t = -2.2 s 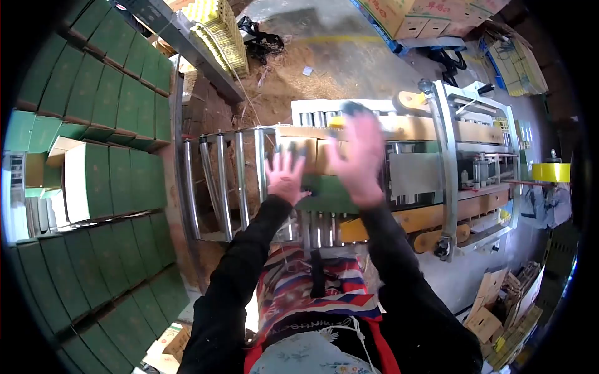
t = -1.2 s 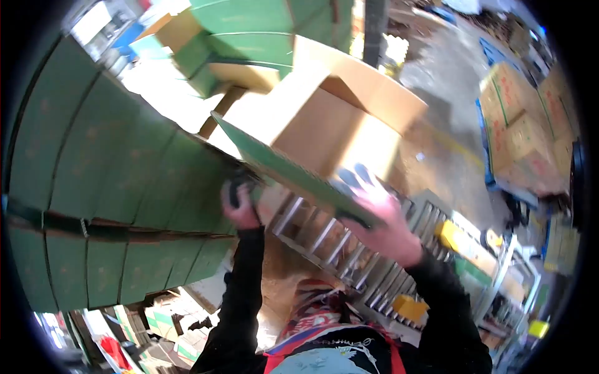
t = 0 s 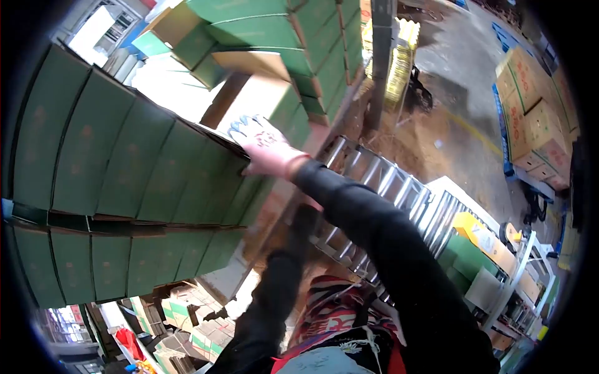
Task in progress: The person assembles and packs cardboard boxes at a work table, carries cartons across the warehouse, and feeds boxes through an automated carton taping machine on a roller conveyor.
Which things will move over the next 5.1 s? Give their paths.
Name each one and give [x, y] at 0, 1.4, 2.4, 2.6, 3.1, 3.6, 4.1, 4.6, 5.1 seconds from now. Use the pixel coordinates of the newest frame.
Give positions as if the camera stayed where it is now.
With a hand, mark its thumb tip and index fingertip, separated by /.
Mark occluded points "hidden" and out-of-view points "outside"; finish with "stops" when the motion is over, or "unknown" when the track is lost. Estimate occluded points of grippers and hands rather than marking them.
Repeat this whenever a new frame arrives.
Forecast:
green cardboard box: [253, 103] [464, 251] hidden hidden hidden hidden hidden hidden hidden
green cardboard box: [293, 124] [293, 124] [451, 255] [443, 253] [474, 270] [474, 270] hidden hidden hidden
green cardboard box: [302, 137] [302, 137] [302, 137] [302, 137] [280, 133] [420, 232] [443, 256] hidden hidden
green cardboard box: hidden hidden hidden hidden hidden hidden hidden [274, 1] [265, 27]
green cardboard box: hidden hidden hidden hidden hidden hidden hidden [288, 23] [285, 51]
green cardboard box: hidden hidden hidden hidden hidden hidden hidden [299, 53] [298, 78]
green cardboard box: hidden hidden hidden hidden hidden hidden hidden [308, 68] [309, 92]
green cardboard box: hidden hidden hidden hidden hidden hidden hidden [316, 85] [316, 106]
green cardboard box: hidden hidden hidden hidden hidden hidden hidden [322, 102] [321, 121]
left hand: [330, 186]/[316, 168] [396, 228]/[387, 205] [418, 258]/[431, 231] [419, 254]/[410, 220] [354, 242]/[351, 232] [376, 266]/[382, 250] [423, 260]/[412, 226] [175, 4]/[167, 1] [177, 35]/[171, 31]
right hand: [251, 166]/[240, 133] [297, 179]/[288, 147] [464, 263]/[481, 244] [437, 259]/[446, 244] [275, 170]/[268, 157] [426, 292]/[424, 274] [441, 256]/[451, 239] [376, 95]/[377, 91] [336, 79]/[343, 79]

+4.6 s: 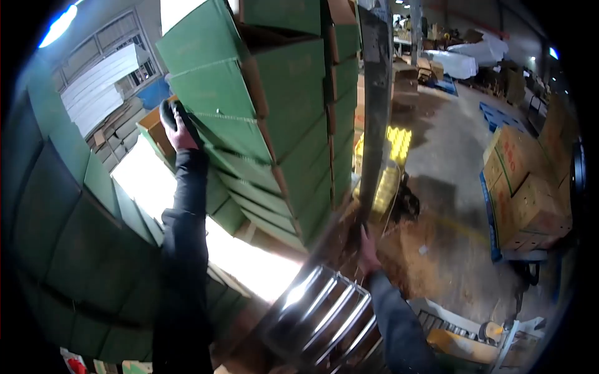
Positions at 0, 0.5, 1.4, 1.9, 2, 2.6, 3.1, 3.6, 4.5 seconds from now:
green cardboard box: [253, 23] [216, 15] outside hidden outside [417, 373] outside hidden hidden
green cardboard box: [257, 84] [231, 106] [183, 98] [183, 98] [183, 98] [183, 98] [182, 101] hidden outside
green cardboard box: [267, 136] [257, 157] [208, 189] stops
green cardboard box: [276, 168] [271, 190] [238, 228] stops
green cardboard box: [285, 192] [283, 212] [262, 250] stops
green cardboard box: [292, 210] [291, 229] [277, 264] stops
green cardboard box: [298, 226] [297, 242] [289, 280] stops
green cardboard box: [302, 239] [301, 253] [290, 284] stops
left hand: [174, 113]/[169, 104] [172, 150]/[168, 142] unknown
right hand: [357, 232]/[359, 225] [322, 210]/[328, 207] [341, 81]/[299, 66] [497, 371]/[514, 340] [463, 365]/[473, 342] [443, 357]/[461, 346] [422, 366]/[432, 355] [496, 330]/[514, 251] outside/[417, 373]

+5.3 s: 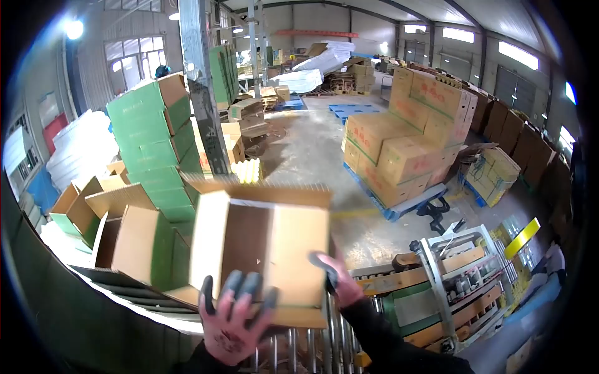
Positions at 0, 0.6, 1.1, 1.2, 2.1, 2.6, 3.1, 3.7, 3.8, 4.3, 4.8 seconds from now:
green cardboard box: [260, 252] [359, 315] [391, 309] [391, 309] hidden hidden hidden hidden hidden hidden hidden
green cardboard box: [131, 243] [131, 243] [138, 224] [144, 221] [364, 315] [387, 307] [387, 307] hidden hidden hidden hidden
green cardboard box: [167, 266] [167, 266] [167, 266] [167, 266] [167, 266] [156, 246] [309, 301] [373, 315] [375, 313] [377, 302] hidden
green cardboard box: [184, 287] [184, 287] [184, 287] [184, 287] [184, 287] [184, 287] [184, 287] [184, 287] [184, 287] [198, 271] [346, 316]
left hand: [271, 318]/[255, 297] [337, 332]/[308, 317] [103, 226]/[100, 224] [124, 235]/[121, 234] [345, 329]/[317, 313] [142, 262]/[132, 253] [291, 347]/[283, 331] [337, 333]/[320, 325] [276, 326]/[264, 321] [238, 310]/[227, 296] [324, 337]/[324, 316]
right hand: [315, 261]/[315, 234] [344, 315]/[346, 305] [252, 280]/[253, 266] [206, 255]/[205, 241] [345, 317]/[346, 308] [263, 283]/[262, 270] [340, 301]/[341, 288] [362, 331]/[362, 321] [369, 326]/[370, 318] [237, 273]/[238, 264] [374, 298]/[382, 288]

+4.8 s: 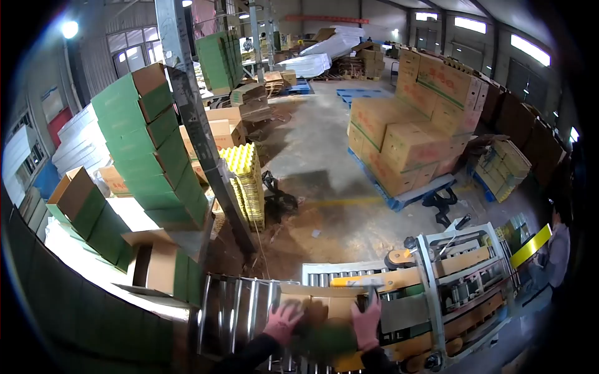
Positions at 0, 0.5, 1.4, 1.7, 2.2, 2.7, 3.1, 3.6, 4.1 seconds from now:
green cardboard box: [320, 318] [336, 319] [398, 312] hidden hidden hidden hidden hidden hidden
green cardboard box: [157, 266] [157, 266] [313, 323] [319, 319] [338, 311] [338, 311] hidden hidden hidden
green cardboard box: [194, 283] [194, 283] [194, 283] [194, 283] [172, 276] [278, 316] [325, 318] [338, 315] hidden
green cardboard box: [148, 142] [148, 142] hidden hidden hidden hidden hidden hidden [145, 161]
green cardboard box: [158, 167] [158, 167] hidden hidden hidden hidden hidden hidden [156, 190]
green cardboard box: [168, 188] [168, 188] hidden hidden hidden hidden hidden hidden [162, 206]
green cardboard box: [176, 205] [176, 205] hidden hidden hidden hidden hidden hidden [167, 216]
left hand: [297, 337]/[298, 314] [242, 316]/[232, 301] [294, 355]/[295, 340] [305, 330]/[277, 309] [174, 292]/[168, 287] [261, 353]/[254, 333] [304, 331]/[288, 305] [204, 255]/[193, 245] [107, 177]/[108, 175]
right hand: [351, 303]/[362, 291] [346, 328]/[348, 315] [350, 321]/[355, 312] [317, 302]/[319, 288] [271, 309]/[273, 296] [309, 311]/[312, 298] [336, 281]/[343, 265] [326, 311]/[324, 300] [196, 182]/[191, 182]

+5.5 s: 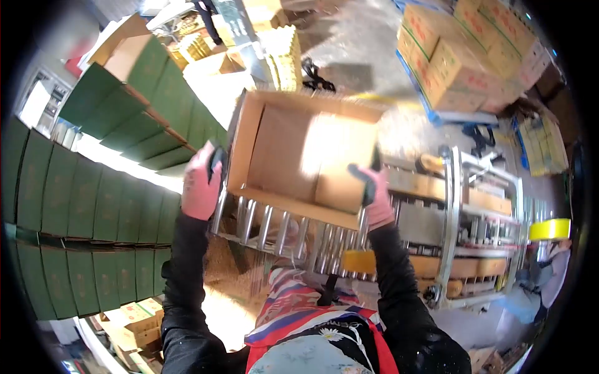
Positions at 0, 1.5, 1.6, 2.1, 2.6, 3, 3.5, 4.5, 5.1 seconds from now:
green cardboard box: [304, 159] [186, 171] hidden hidden hidden hidden hidden hidden hidden
green cardboard box: [126, 75] [131, 60] [258, 87] [341, 191] [287, 174] [287, 174] hidden hidden hidden
green cardboard box: [150, 108] [150, 108] [150, 108] [150, 108] [139, 90] [215, 84] [334, 197] [290, 147] hidden
green cardboard box: [168, 129] [168, 129] [168, 129] [168, 129] [168, 129] [168, 129] [168, 129] [206, 96] [336, 187]
left hand: [227, 175]/[221, 157] [161, 114]/[147, 89] [208, 153]/[204, 123] [318, 215]/[301, 188] [116, 104]/[110, 99] [190, 148]/[185, 127] [311, 218]/[311, 191] [216, 165]/[209, 138] [315, 215]/[318, 189]
right hand: [360, 165]/[359, 154] [267, 31]/[261, 31] [340, 91]/[333, 86] [343, 173]/[352, 154] [297, 167]/[298, 150] [272, 84]/[274, 80] [368, 190]/[380, 180] [272, 104]/[276, 95] [356, 167]/[374, 150]

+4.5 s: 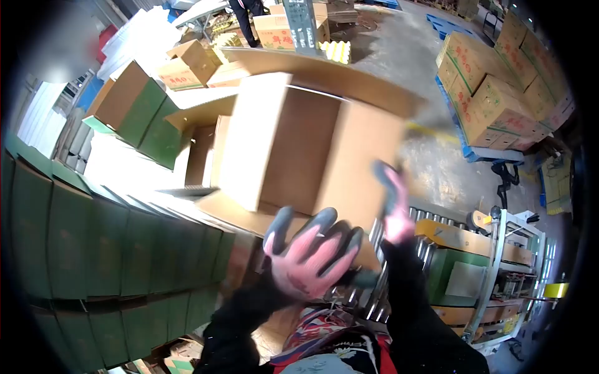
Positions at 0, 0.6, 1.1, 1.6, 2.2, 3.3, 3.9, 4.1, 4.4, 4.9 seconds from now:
green cardboard box: [314, 150] [427, 264] [461, 279] [495, 286] hidden hidden hidden hidden hidden hidden
green cardboard box: [201, 150] [201, 150] [201, 150] [305, 163] [386, 253] [468, 281] hidden hidden hidden hidden
green cardboard box: [255, 176] [255, 176] [255, 176] hidden hidden [357, 237] [398, 267] [423, 276] [452, 281] [452, 281]
green cardboard box: [274, 190] [274, 190] [274, 190] [274, 190] [274, 190] [274, 190] [274, 190] [274, 190] [262, 170] [399, 262]
left hand: [340, 265]/[335, 230] [380, 271]/[388, 246] [375, 245]/[369, 228] [357, 271]/[344, 228] [365, 263]/[348, 242] [336, 282]/[340, 265] [384, 278]/[374, 252] [289, 226]/[277, 209] [272, 190]/[265, 194] [377, 290]/[383, 269]
right hand: [388, 171]/[384, 154] [443, 241]/[461, 226] [421, 268]/[427, 257] [373, 195]/[387, 163] [401, 258]/[405, 248] [412, 252]/[412, 241] [408, 278]/[413, 268] [422, 272]/[428, 262] [316, 191]/[313, 185] [434, 271]/[439, 262]

